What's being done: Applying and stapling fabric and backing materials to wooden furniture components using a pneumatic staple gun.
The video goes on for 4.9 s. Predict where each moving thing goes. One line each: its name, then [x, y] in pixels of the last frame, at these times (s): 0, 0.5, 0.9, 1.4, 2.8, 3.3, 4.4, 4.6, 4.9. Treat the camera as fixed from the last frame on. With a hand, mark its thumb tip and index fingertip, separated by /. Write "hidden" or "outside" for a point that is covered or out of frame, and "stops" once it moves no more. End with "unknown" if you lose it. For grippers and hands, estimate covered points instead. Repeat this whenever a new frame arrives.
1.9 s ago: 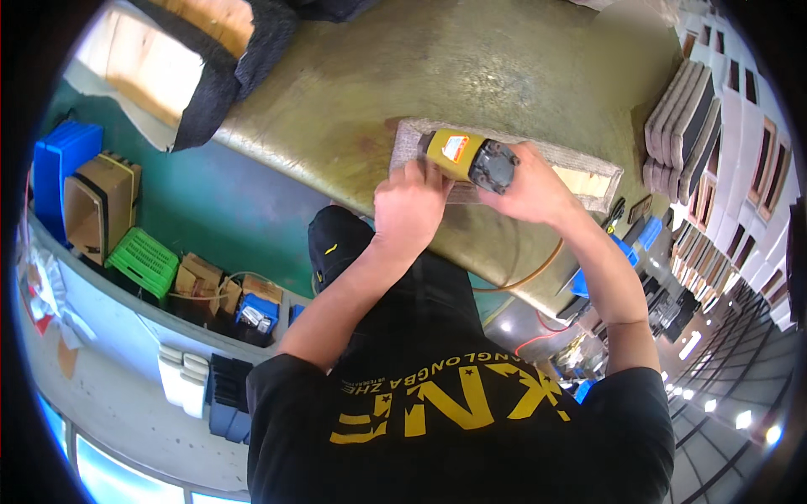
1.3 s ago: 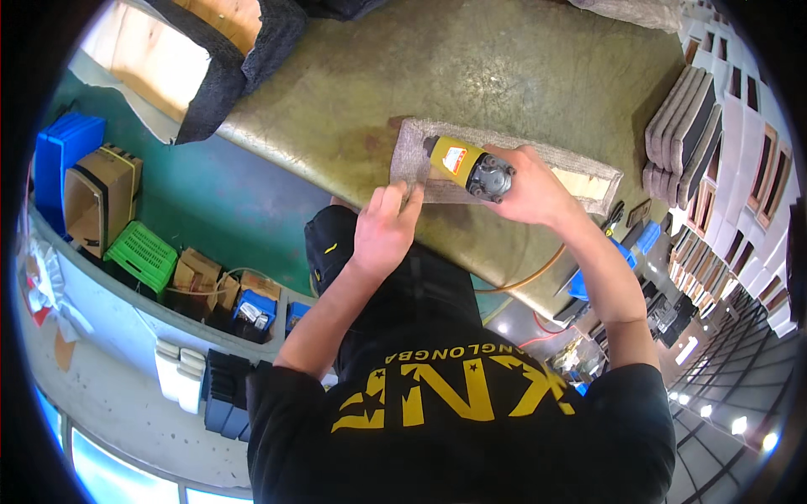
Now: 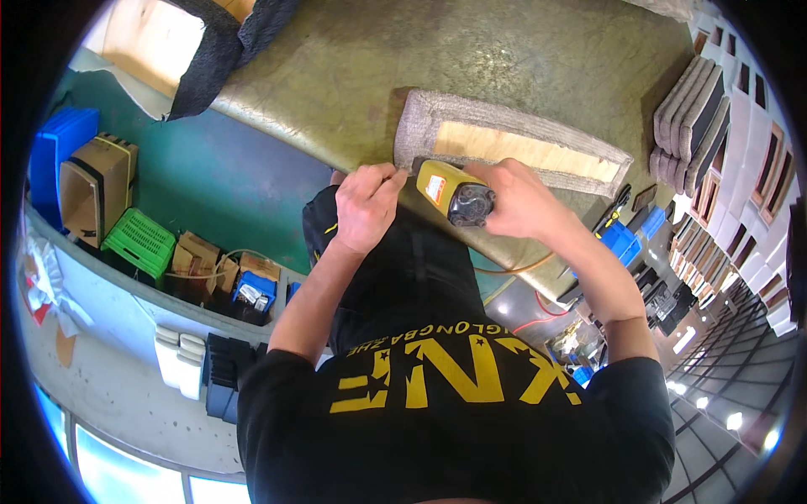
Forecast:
fabric-wrapped wooden panel: [517, 147] [514, 148] [533, 146] [530, 149] [556, 153] [635, 209] [540, 147] [544, 151] [559, 149]
yellow pneumatic staple gun: [451, 194] [458, 192] [468, 159] [536, 238] [546, 230] stops
black backing fabric strip: hidden hidden hidden hidden [620, 244] [634, 226] [548, 156] [554, 158] [562, 155]
left hand: [396, 184]/[403, 174] [396, 183]/[404, 175] [399, 178]/[402, 174] [378, 170]/[377, 160] [543, 173]/[565, 136] [586, 270]/[643, 239] [486, 144]/[471, 128] [497, 139]/[501, 115] [569, 189]/[589, 165]
right hand: [481, 212]/[475, 190] [486, 208]/[478, 186] [489, 190]/[488, 163] [523, 261]/[539, 245] [606, 264]/[601, 266] [611, 281]/[610, 281] [593, 163]/[602, 164] stops

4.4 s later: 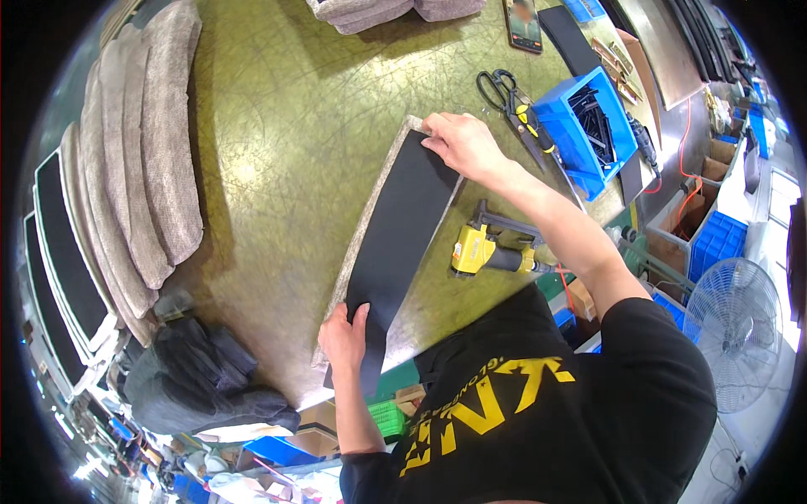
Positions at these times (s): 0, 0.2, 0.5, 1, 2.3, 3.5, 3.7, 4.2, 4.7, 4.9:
fabric-wrapped wooden panel: [385, 242] [387, 242] [378, 243] [383, 244] [382, 247] [395, 248] [392, 259] [375, 289] [366, 303] [371, 293]
yellow pneumatic staple gun: [489, 247] [489, 247] [489, 247] [488, 248] [475, 150] [513, 186] [479, 251] [373, 354] [372, 353] [414, 364]
black backing fabric strip: [391, 246] [392, 241] [382, 248] [385, 247] [388, 251] [395, 251] [391, 264] [379, 288] [369, 302] [376, 289]
left hand: [365, 306]/[348, 318] [360, 303]/[338, 300] [446, 208]/[418, 174] [450, 190]/[425, 157] [459, 190]/[435, 159] [381, 291]/[361, 278] [339, 348]/[316, 347] [342, 344]/[328, 336] [340, 344]/[318, 336] [358, 357]/[352, 343]
right hand: [428, 143]/[430, 130] [428, 143]/[431, 126] [427, 145]/[428, 125] [499, 284]/[498, 247] [483, 181]/[484, 163] [509, 221]/[519, 218] [481, 284]/[484, 264] [376, 378]/[379, 365] [378, 377]/[378, 359] [411, 384]/[410, 365]

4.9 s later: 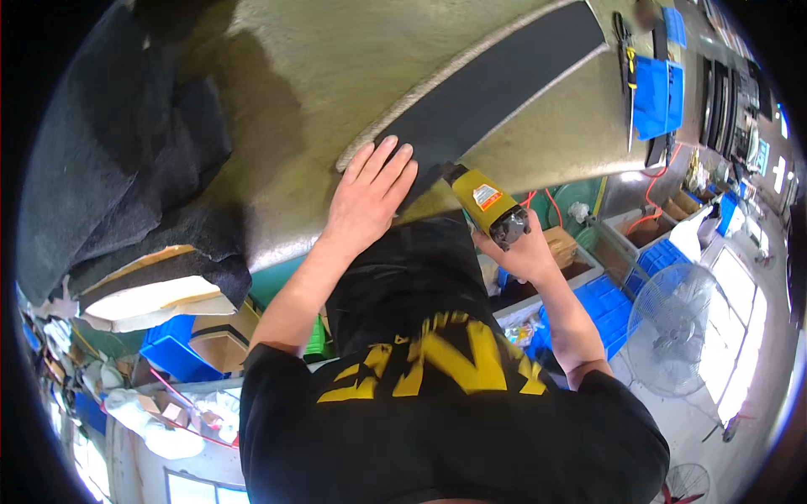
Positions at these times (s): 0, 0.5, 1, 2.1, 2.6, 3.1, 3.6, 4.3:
yellow pneumatic staple gun: [487, 207] [451, 226] [549, 148] [578, 55] [552, 69] [517, 90] [473, 124] [492, 160]
left hand: [390, 190]/[401, 161] [388, 221]/[403, 192] [464, 177]/[454, 129] unknown
right hand: [475, 235]/[481, 208] [452, 247]/[453, 225] [539, 185]/[541, 163] [571, 75]/[569, 70] [546, 96]/[543, 86] [511, 120]/[512, 113] [468, 157]/[474, 147] [493, 189]/[494, 160]

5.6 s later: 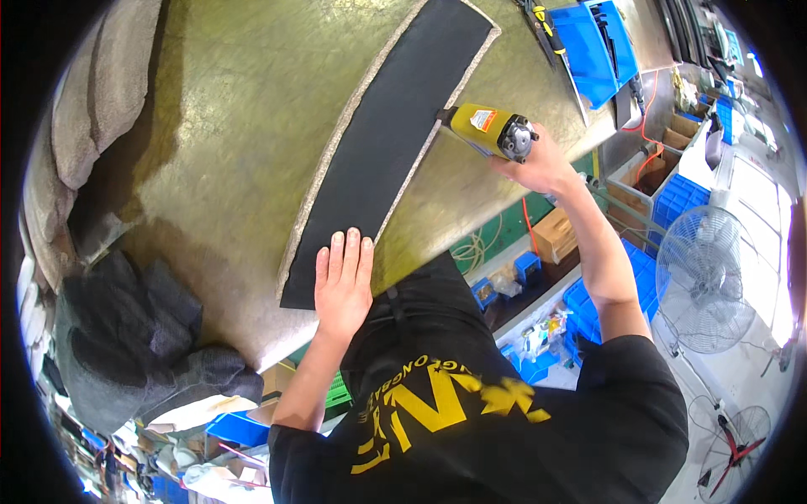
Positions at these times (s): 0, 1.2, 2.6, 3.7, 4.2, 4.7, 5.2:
fabric-wrapped wooden panel: [378, 141] [374, 160] [319, 175] [332, 204] [341, 219] stops
yellow pneumatic staple gun: [492, 132] [429, 241] [554, 158] [525, 184] [537, 176] [545, 110] [513, 111]
black backing fabric strip: [378, 144] [374, 163] [320, 177] [333, 206] [341, 221] stops
left hand: [358, 271]/[363, 240] [346, 306]/[350, 282] [464, 128]/[437, 80] [453, 175]/[456, 130] [399, 224]/[400, 147] [464, 190]/[448, 153] [500, 143]/[491, 127]
right hand: [493, 160]/[494, 144] [442, 259]/[442, 240] [562, 186]/[545, 156] [543, 191]/[524, 172] [550, 197]/[533, 172] [541, 147]/[511, 137] [583, 61]/[576, 59]

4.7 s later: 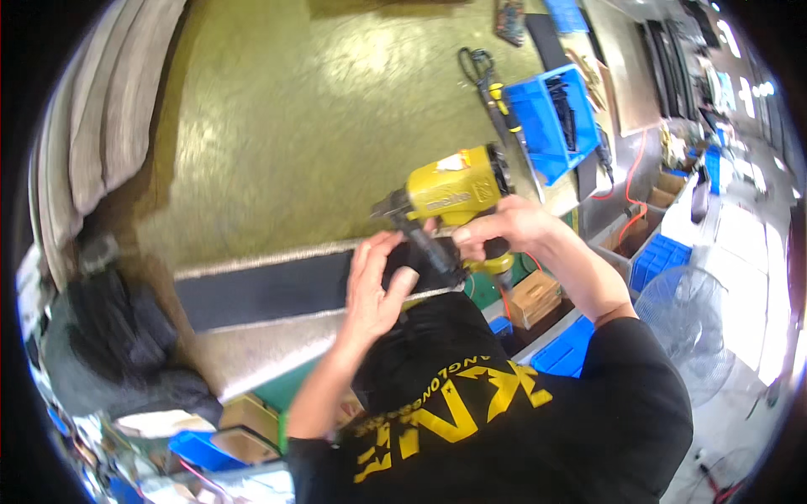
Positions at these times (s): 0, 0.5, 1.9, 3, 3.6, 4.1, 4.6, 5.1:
fabric-wrapped wooden panel: [309, 283] [309, 283] [309, 283] [309, 283] [315, 265] [312, 271] [305, 272] [303, 272]
yellow pneumatic staple gun: [456, 208] [436, 204] [401, 214] [320, 246] [273, 170] stops
black backing fabric strip: [309, 286] [309, 286] [309, 286] [309, 286] [315, 268] [312, 274] [303, 273] [302, 273]
left hand: [399, 271]/[392, 234] [425, 234]/[422, 216] [462, 256]/[429, 227] [326, 272]/[299, 240] [205, 282]/[196, 269] [203, 270]/[201, 271] [241, 318]/[226, 320] [231, 311]/[220, 313]
right hand: [457, 240]/[435, 228] [534, 140]/[529, 137] [450, 260]/[451, 253] [330, 200]/[337, 221] [239, 273]/[222, 257] [233, 276]/[217, 265] [214, 268]/[199, 278] [209, 275]/[199, 279]

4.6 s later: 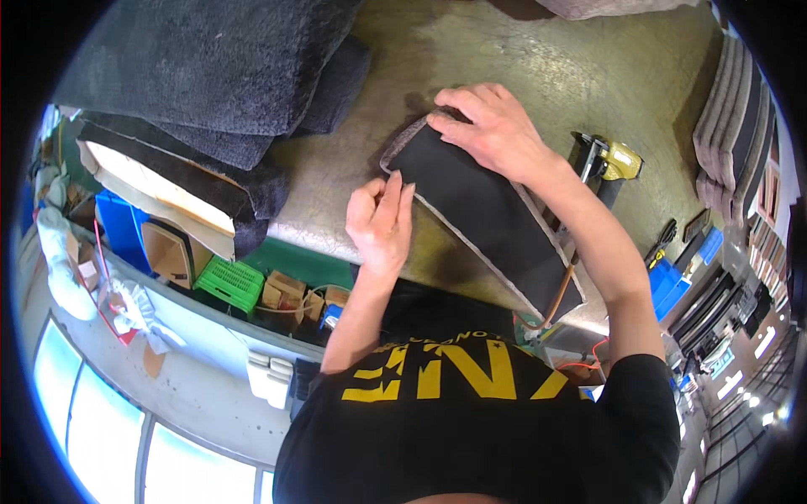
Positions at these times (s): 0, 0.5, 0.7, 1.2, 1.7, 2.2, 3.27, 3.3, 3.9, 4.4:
fabric-wrapped wooden panel: [485, 214] [487, 215] [488, 212] [496, 213] [490, 217] [490, 207] [502, 228] [499, 227] [520, 215] [511, 218]
yellow pneumatic staple gun: [604, 173] [604, 173] [604, 173] [604, 173] [602, 180] [549, 209] [486, 193] [480, 196] [442, 221] [485, 292]
black backing fabric strip: [485, 214] [487, 215] [488, 212] [496, 213] [490, 217] [488, 206] [496, 229] [493, 228] [519, 215] [511, 218]
left hand: [410, 189]/[401, 176] [412, 175]/[402, 165] [407, 173]/[398, 172] [421, 155]/[403, 135] [415, 150]/[402, 132] [435, 160]/[419, 144] [425, 153]/[423, 142] [424, 152]/[423, 142] [421, 150]/[423, 141] [475, 149]/[469, 100]
right hand: [461, 135]/[439, 121] [455, 136]/[449, 127] [455, 137]/[458, 130] [466, 126]/[475, 109] [591, 192]/[605, 184] [531, 238]/[534, 215] [479, 226]/[492, 209] [476, 229]/[487, 210] [445, 253]/[459, 224] [465, 310]/[468, 313]

